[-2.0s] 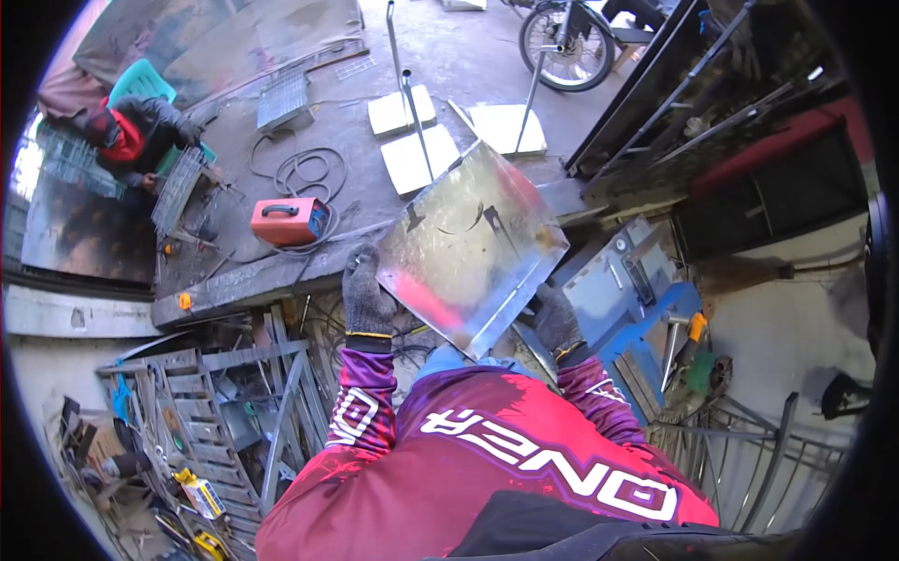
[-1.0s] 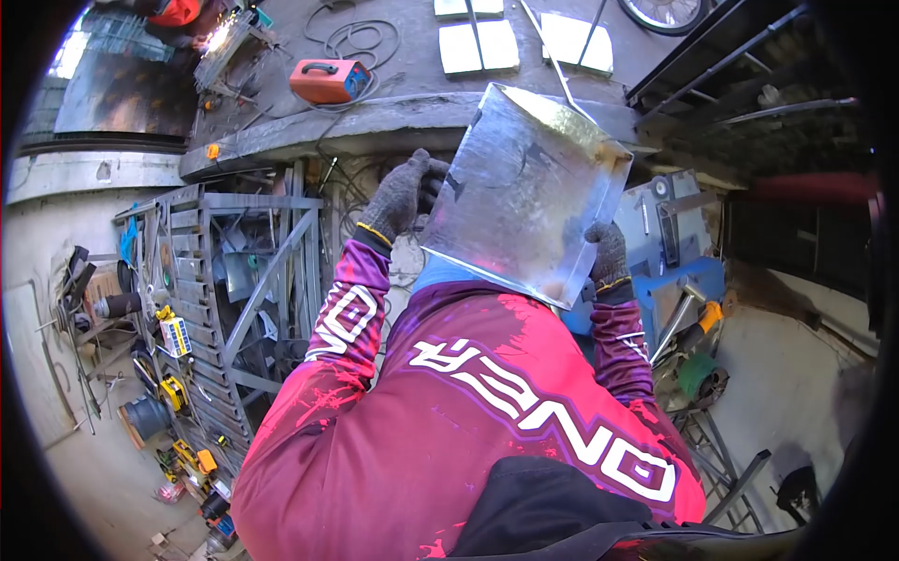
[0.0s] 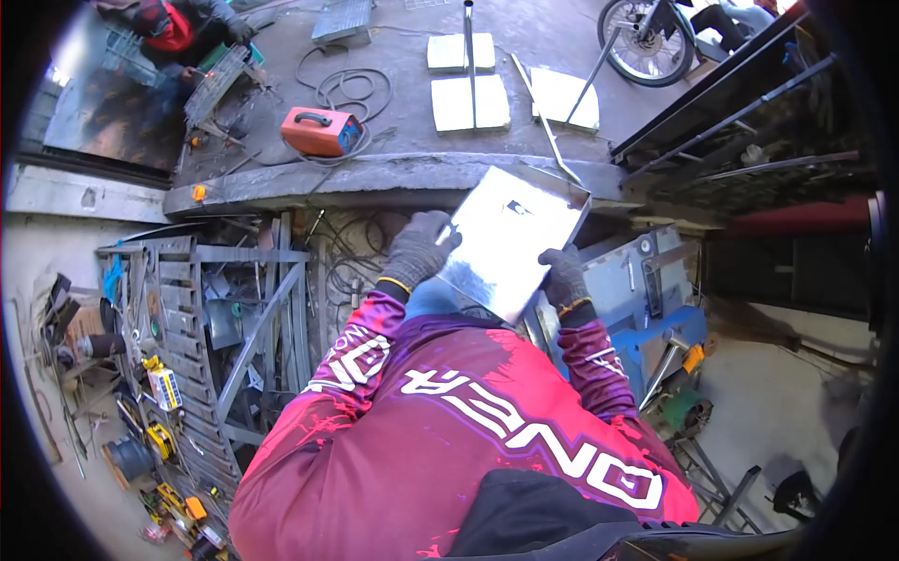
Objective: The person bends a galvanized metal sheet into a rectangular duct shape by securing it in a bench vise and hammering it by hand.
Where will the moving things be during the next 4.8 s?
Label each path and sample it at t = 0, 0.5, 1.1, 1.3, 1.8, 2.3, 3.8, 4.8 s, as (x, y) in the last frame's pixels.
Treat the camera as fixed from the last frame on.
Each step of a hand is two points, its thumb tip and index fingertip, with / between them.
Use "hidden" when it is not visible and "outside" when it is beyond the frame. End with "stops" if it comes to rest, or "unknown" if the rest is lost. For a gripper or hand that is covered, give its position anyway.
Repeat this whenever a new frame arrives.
folded galvanized sheet metal tray: (511, 241) (468, 151) (453, 160) stops
bent stainless steel tube: (542, 116) (542, 116) (542, 116) (542, 116) (542, 116) (539, 122) (515, 149) (490, 156)
left hand: (461, 241)/(446, 220) (453, 190)/(449, 192) (434, 187)/(435, 186) (434, 186)/(434, 184) (361, 215)/(357, 225) (387, 294)/(379, 299) (506, 158)/(505, 146) (483, 157)/(477, 162)
right hand: (541, 253)/(545, 244) (474, 172)/(487, 173) (480, 266)/(490, 271) (483, 219)/(491, 223) (543, 150)/(547, 151) (558, 170)/(563, 169) (564, 131)/(567, 137) (442, 82)/(457, 88)

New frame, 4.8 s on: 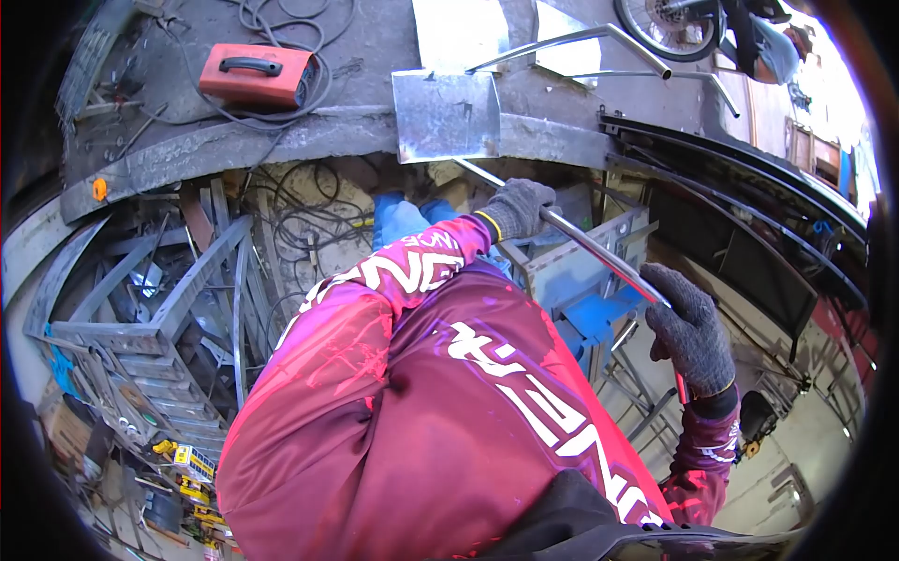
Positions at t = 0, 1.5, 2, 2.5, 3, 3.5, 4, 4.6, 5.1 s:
bent stainless steel tube: (579, 236) (579, 227) (579, 225) (580, 226) (572, 224) (574, 213) (568, 220) (582, 235) (589, 225)
left hand: (557, 212)/(544, 208) (535, 196)/(524, 194) (539, 195)/(522, 193) (539, 195)/(522, 193) (528, 190)/(516, 192) (527, 184)/(515, 186) (518, 196)/(513, 194) (539, 215)/(539, 213) (543, 198)/(539, 198)
right hand: (655, 313)/(645, 278) (637, 288)/(624, 247) (636, 293)/(621, 251) (635, 298)/(622, 253) (620, 290)/(604, 244) (625, 255)/(602, 219) (609, 279)/(593, 237) (672, 301)/(653, 268) (668, 282)/(647, 253)

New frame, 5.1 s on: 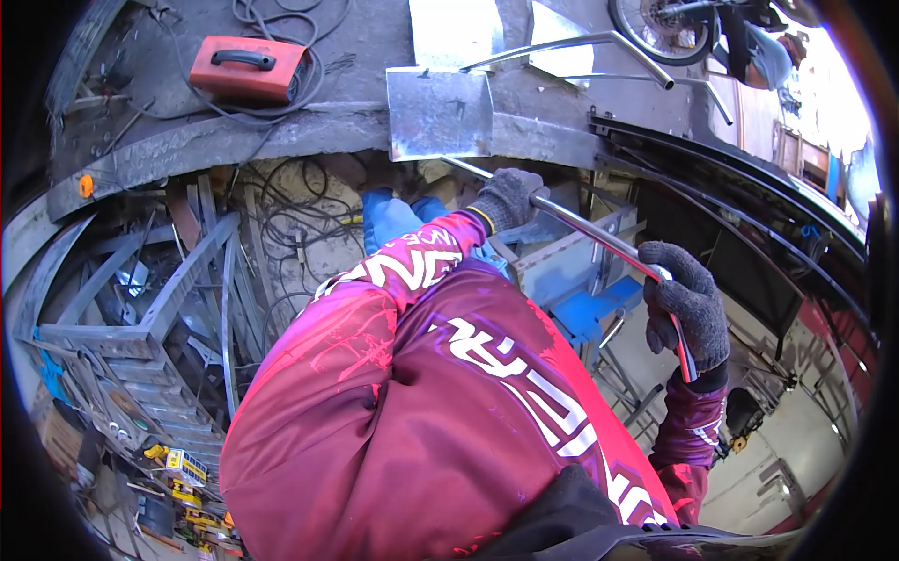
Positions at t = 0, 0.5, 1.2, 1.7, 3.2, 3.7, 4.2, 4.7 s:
bent stainless steel tube: (584, 227) (574, 227) (575, 224) (581, 236) (571, 223) (556, 252) (572, 233) (505, 238)
left hand: (538, 199)/(534, 199) (525, 199)/(521, 198) (533, 197)/(528, 197) (534, 203)/(531, 203) (527, 196)/(522, 196) (506, 206)/(502, 196) (545, 198)/(522, 201) (507, 205)/(507, 173)
right hand: (667, 287)/(646, 257) (643, 283)/(621, 254) (656, 287)/(630, 254) (659, 299)/(638, 267) (638, 280)/(632, 271) (605, 336)/(602, 320) (622, 293)/(612, 272) (536, 268)/(532, 239)

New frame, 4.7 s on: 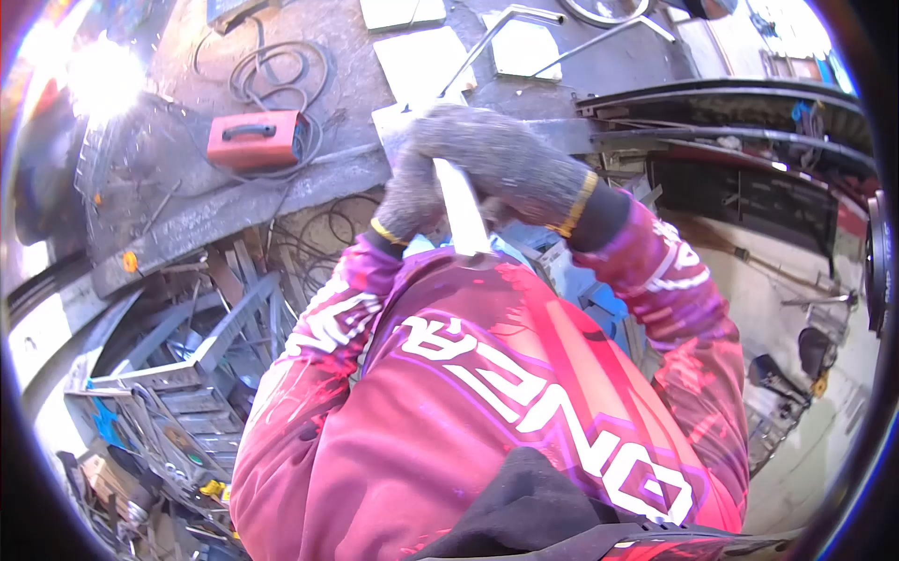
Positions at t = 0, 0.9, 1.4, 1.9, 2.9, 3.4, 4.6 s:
bent stainless steel tube: (452, 189) (396, 207) (394, 204) (389, 205) (389, 206) (389, 205) (607, 181)
left hand: (466, 175)/(461, 150) (372, 214)/(369, 248) (366, 215)/(358, 246) (341, 220)/(334, 249) (318, 234)/(325, 256) (334, 217)/(341, 219) (636, 174)/(620, 159)
right hand: (451, 183)/(423, 153) (432, 174)/(428, 176) (427, 176)/(424, 178) (436, 177)/(430, 179) (438, 173)/(433, 174) (443, 171)/(437, 172) (636, 118)/(627, 98)

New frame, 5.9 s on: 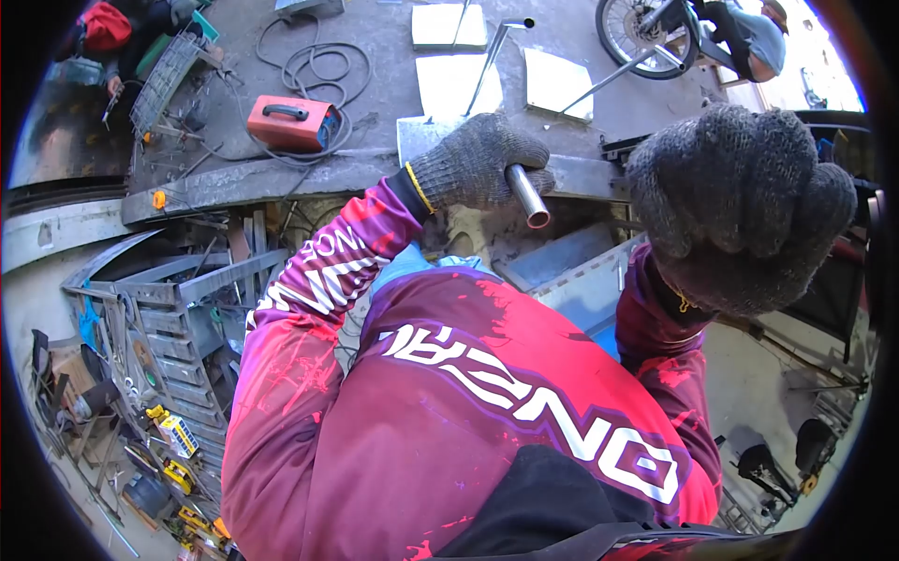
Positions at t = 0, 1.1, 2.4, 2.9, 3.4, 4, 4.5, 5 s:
bent stainless steel tube: (523, 188) (609, 234) (623, 129) (627, 117) (651, 158) (642, 178) (631, 157) (621, 168)
left hand: (538, 190)/(527, 171) (608, 241)/(605, 229) (663, 198)/(679, 179) (653, 178)/(661, 160) (526, 121)/(524, 114) (622, 192)/(630, 165) (642, 140)/(631, 149) (621, 133)/(614, 136)
right hand: (820, 183)/(749, 224) (662, 338)/(636, 288) (662, 228)/(664, 211) (664, 201)/(670, 184) (659, 231)/(669, 220) (655, 215)/(667, 196) (589, 271)/(590, 271) (611, 310)/(613, 308)

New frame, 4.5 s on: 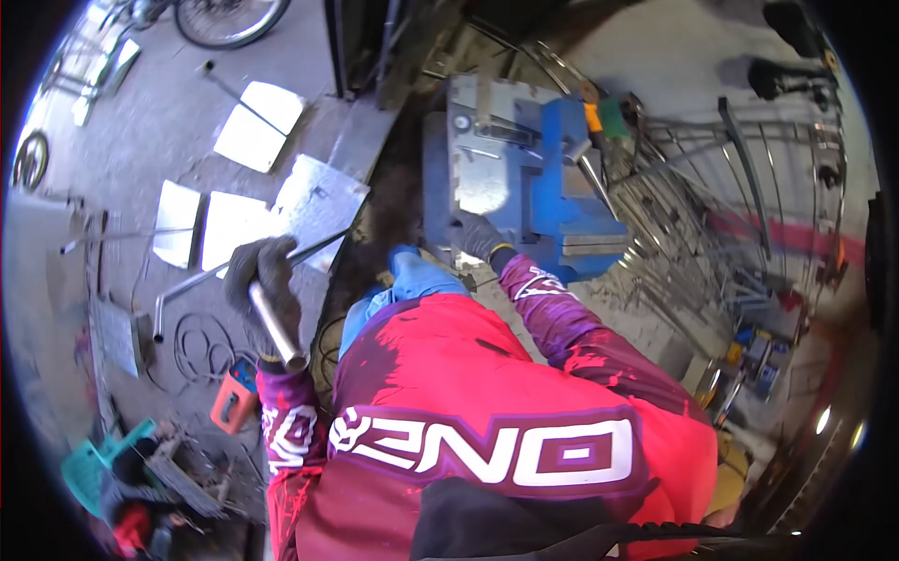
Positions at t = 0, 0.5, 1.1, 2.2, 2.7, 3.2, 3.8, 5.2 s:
bent stainless steel tube: (291, 261) (311, 242) (320, 311) (318, 247) (319, 244) (316, 248) (322, 228) (306, 231)
T-shaped steel hammer: (591, 177) (591, 177) (590, 165) (387, 198) (392, 184) (383, 220) (410, 202) (370, 221)
left hand: (267, 249)/(284, 244) (260, 267)/(266, 264) (318, 258)/(315, 242) (336, 233)/(330, 217) (341, 236)/(333, 220) (344, 240)/(334, 223) (352, 218)/(348, 201) (354, 225)/(339, 212)
right hand: (447, 230)/(448, 224) (509, 193)/(509, 188) (588, 174)/(596, 168) (387, 219)/(392, 216) (388, 206)/(393, 206) (389, 245)/(390, 240) (415, 227)/(416, 226) (380, 235)/(386, 233)

